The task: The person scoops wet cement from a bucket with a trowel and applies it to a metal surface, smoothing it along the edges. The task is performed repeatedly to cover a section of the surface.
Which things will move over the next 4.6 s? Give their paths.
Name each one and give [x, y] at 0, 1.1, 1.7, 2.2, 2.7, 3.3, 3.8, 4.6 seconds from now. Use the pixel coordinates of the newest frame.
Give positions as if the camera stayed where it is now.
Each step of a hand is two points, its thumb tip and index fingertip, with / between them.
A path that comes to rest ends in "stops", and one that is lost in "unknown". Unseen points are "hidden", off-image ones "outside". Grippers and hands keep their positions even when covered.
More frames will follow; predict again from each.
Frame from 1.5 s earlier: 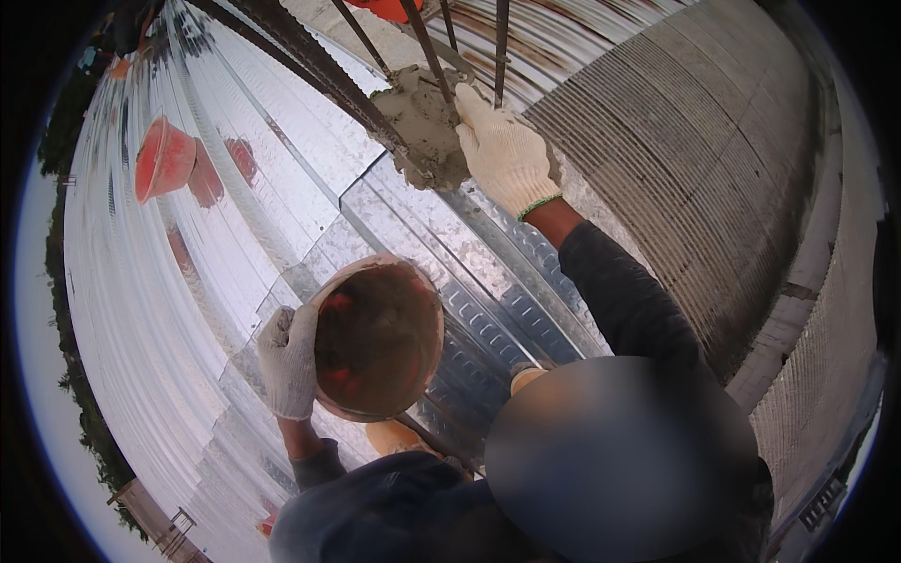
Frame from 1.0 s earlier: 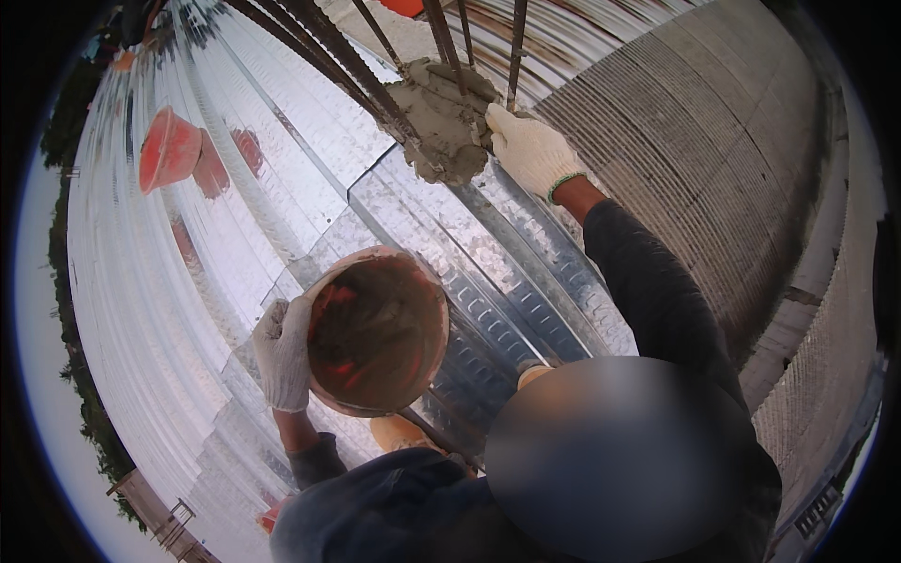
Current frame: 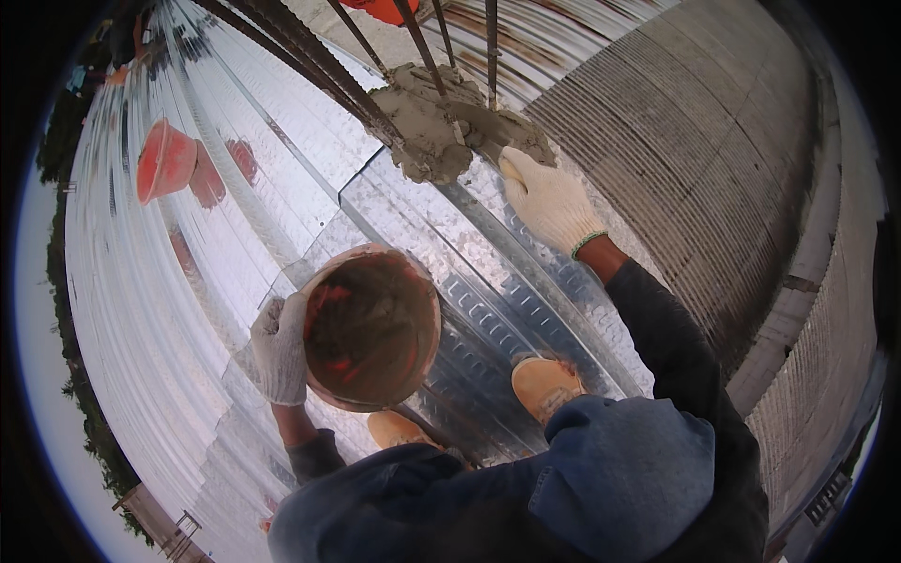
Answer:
cement-coated red bucket: [369, 328] [458, 303] [478, 292] [460, 292] [460, 293] [467, 296] [483, 312] [414, 264]
wooden-handled trowel: [497, 146] [511, 225] [523, 231] [478, 328] [496, 257] [478, 300] [505, 290] [628, 257]
left hand: [292, 294]/[300, 312] [380, 252]/[375, 279] [407, 231]/[402, 250] [386, 246]/[392, 254] [406, 248]/[399, 239] [400, 231]/[405, 242] [443, 250]/[435, 246] [293, 232]/[316, 243]
right hand: [512, 175]/[514, 151] [551, 278]/[568, 267] [555, 286]/[563, 261] [508, 341]/[528, 353] [548, 291]/[567, 273] [512, 333]/[531, 326] [539, 312]/[561, 299] [621, 316]/[630, 315]

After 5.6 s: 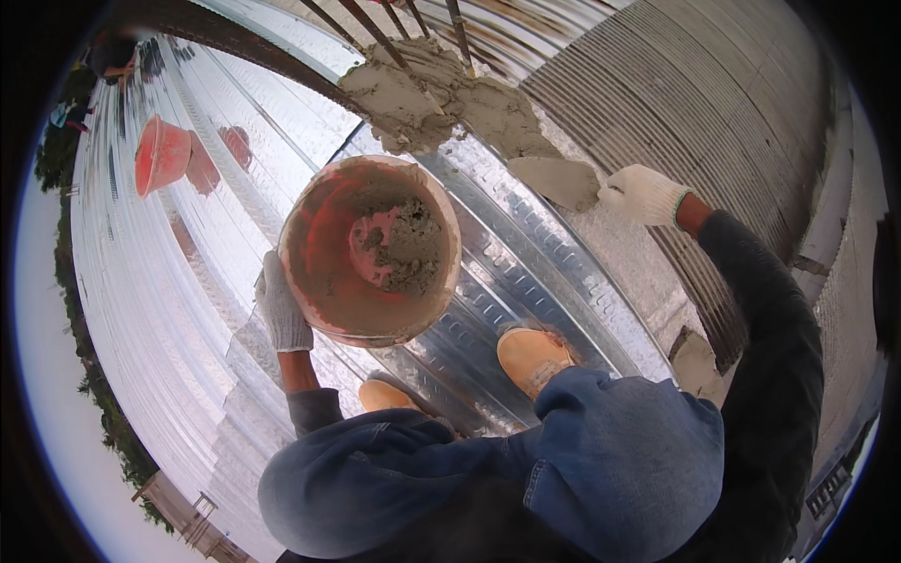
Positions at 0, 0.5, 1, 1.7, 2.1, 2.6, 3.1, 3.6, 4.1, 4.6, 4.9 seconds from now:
cement-coated red bucket: [370, 251] [373, 248] [384, 246] [481, 266] [456, 259] [453, 260] [460, 272] [454, 246] [435, 249] [418, 246] [416, 247]
wooden-handled trowel: [570, 184] [574, 164] [545, 164] [523, 214] [467, 275] [497, 232] [511, 228] [479, 291] [628, 232] [607, 227] [614, 208]
left hand: [269, 256]/[292, 257] [270, 252]/[289, 250] [272, 242]/[288, 239] [465, 203]/[451, 209] [397, 194]/[391, 212] [397, 198]/[391, 220] [415, 212]/[413, 219] [375, 179]/[380, 196] [341, 186]/[354, 193] [306, 203]/[323, 209] [304, 221]/[319, 226]
right hand: [607, 194]/[621, 200] [610, 168]/[628, 168] [582, 168]/[596, 165] [567, 252]/[578, 236] [503, 307]/[516, 296] [535, 273]/[550, 250] [546, 260]/[572, 255] [529, 312]/[547, 318] [634, 296]/[647, 284] [641, 238]/[651, 235] [649, 220]/[665, 214]

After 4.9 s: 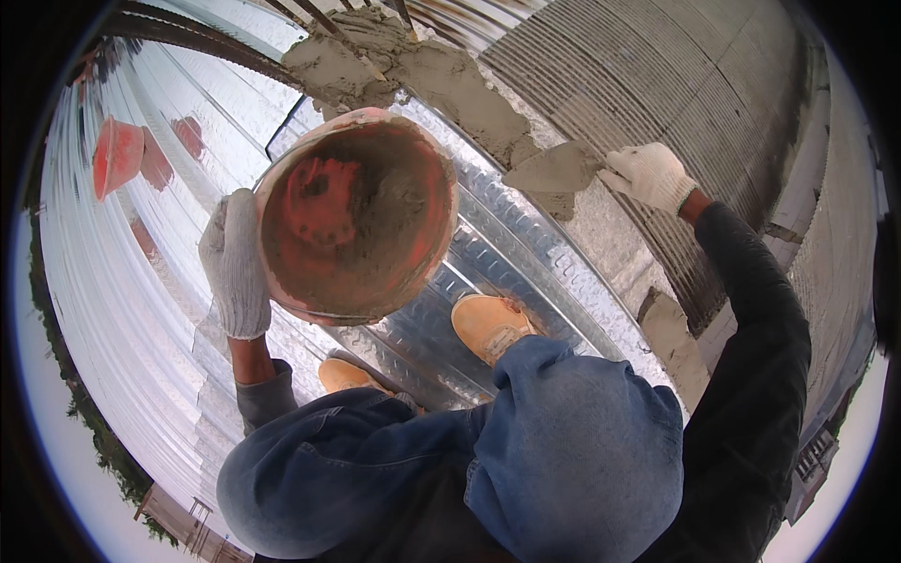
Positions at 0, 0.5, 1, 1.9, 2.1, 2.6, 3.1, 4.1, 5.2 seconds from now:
cement-coated red bucket: [356, 217] [363, 221] [362, 220] [385, 232] [378, 220] [375, 219] [362, 218] [356, 225] [363, 190]
wooden-handled trowel: [569, 167] [454, 81] [573, 205] [418, 235] [393, 256] [585, 255] [628, 255] [541, 171] [423, 164]
left hand: [241, 201]/[257, 204] [249, 204]/[262, 208] [249, 187]/[270, 195] [306, 177]/[314, 176] [280, 176]/[295, 176] [265, 175]/[283, 193] [246, 182]/[266, 197] [292, 178]/[286, 189] [299, 84]/[329, 106]
right hand: [607, 179]/[625, 173] [492, 78]/[508, 70] [607, 218]/[620, 215] [463, 250]/[480, 234] [436, 281]/[454, 273] [588, 320]/[598, 303] [627, 298]/[613, 307] [568, 251]/[558, 241] [500, 201]/[490, 176]

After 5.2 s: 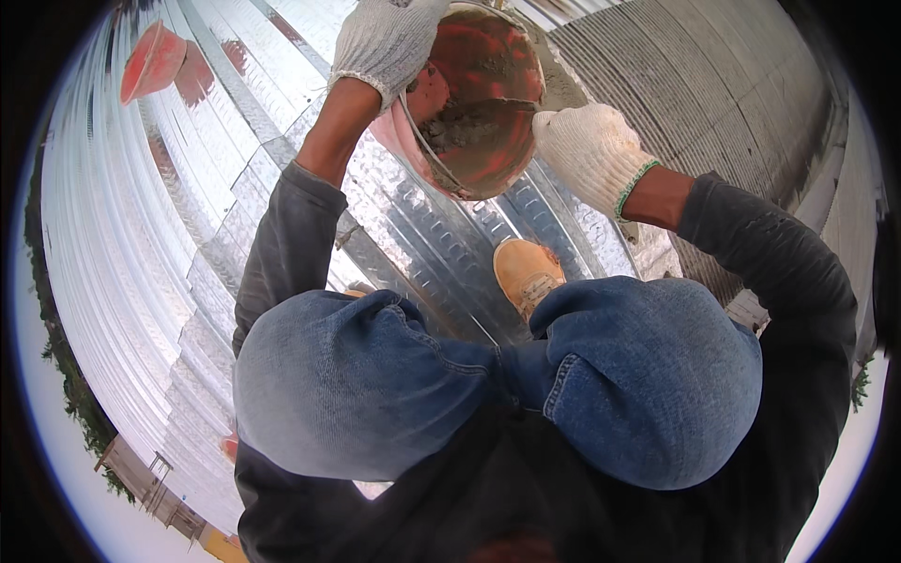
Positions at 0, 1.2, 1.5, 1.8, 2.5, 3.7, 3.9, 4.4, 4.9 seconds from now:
cement-coated red bucket: [462, 101] [453, 115] [488, 124] [509, 140] [473, 135] [432, 131] [432, 130] [437, 131] [417, 128]
wooden-handled trowel: [507, 103] [497, 38] [539, 67] [559, 94] [457, 161] [669, 269] [639, 266] [641, 270] [608, 207]
left hand: outside/[450, 23] [423, 12]/[430, 24] [486, 25]/[484, 53] [523, 51]/[513, 67] [405, 53]/[401, 78] [337, 57]/[345, 78] [338, 56]/[346, 77] [341, 61]/[350, 84] [319, 59]/[328, 71]
right hand: [569, 150]/[564, 127] [541, 115]/[534, 89] [576, 140]/[578, 121] [572, 157]/[579, 151] [492, 199]/[503, 205] [657, 305]/[644, 317] [637, 288]/[617, 307] [646, 293]/[636, 318] [606, 236]/[602, 254]

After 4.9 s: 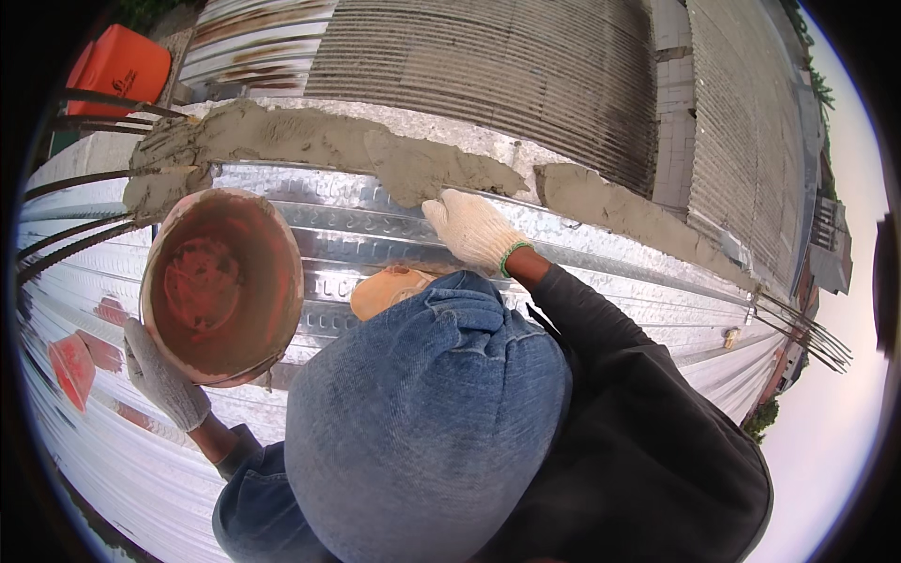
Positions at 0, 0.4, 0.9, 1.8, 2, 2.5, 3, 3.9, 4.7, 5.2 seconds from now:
cement-coated red bucket: [221, 287] [222, 288] [224, 287] [223, 276] [213, 274] [216, 284] [236, 357] [242, 376] [238, 366] [237, 361]
wooden-handled trowel: [412, 179] [563, 208] [528, 216] [214, 212] [247, 230] [266, 253] [248, 203] [163, 193] [225, 178] [179, 147]
left hand: [129, 328]/[143, 320] [131, 331]/[142, 320] [132, 322]/[148, 317] [143, 276]/[167, 281] [129, 270]/[155, 272] [146, 319]/[165, 312] [192, 413]/[202, 401] [198, 421]/[212, 413] [197, 412]/[209, 404] [196, 408]/[206, 396]
right hand: [429, 208]/[449, 217] [572, 234]/[567, 257] [537, 237]/[536, 263] [301, 230]/[296, 214] [331, 236]/[314, 220] [335, 272]/[330, 248] [307, 237]/[312, 223] [180, 186]/[196, 187] [258, 162]/[278, 146] [180, 129]/[201, 141]

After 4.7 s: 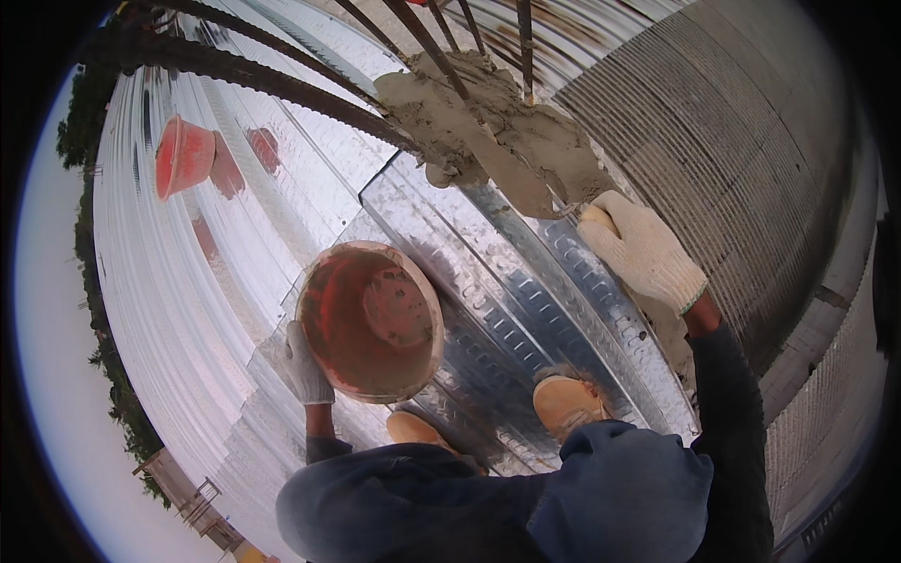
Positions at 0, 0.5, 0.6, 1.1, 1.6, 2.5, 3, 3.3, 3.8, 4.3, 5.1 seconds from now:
cement-coated red bucket: [369, 322] [373, 319] [379, 316] stops
wooden-handled trowel: [532, 191] [512, 113] [506, 99] [536, 145] [558, 187] [518, 220] [456, 194] [447, 182] [515, 187] [532, 198] [525, 227]
left hand: [294, 325]/[311, 327] [296, 322]/[313, 318] stops
right hand: [585, 221]/[598, 214] [534, 103]/[534, 132] [513, 91]/[515, 119] [557, 136]/[544, 165] [591, 196]/[579, 222] [567, 251]/[580, 276] [493, 216]/[532, 237] [486, 210]/[517, 243] [557, 232]/[580, 223] [570, 239]/[592, 232] [573, 240]/[584, 270]

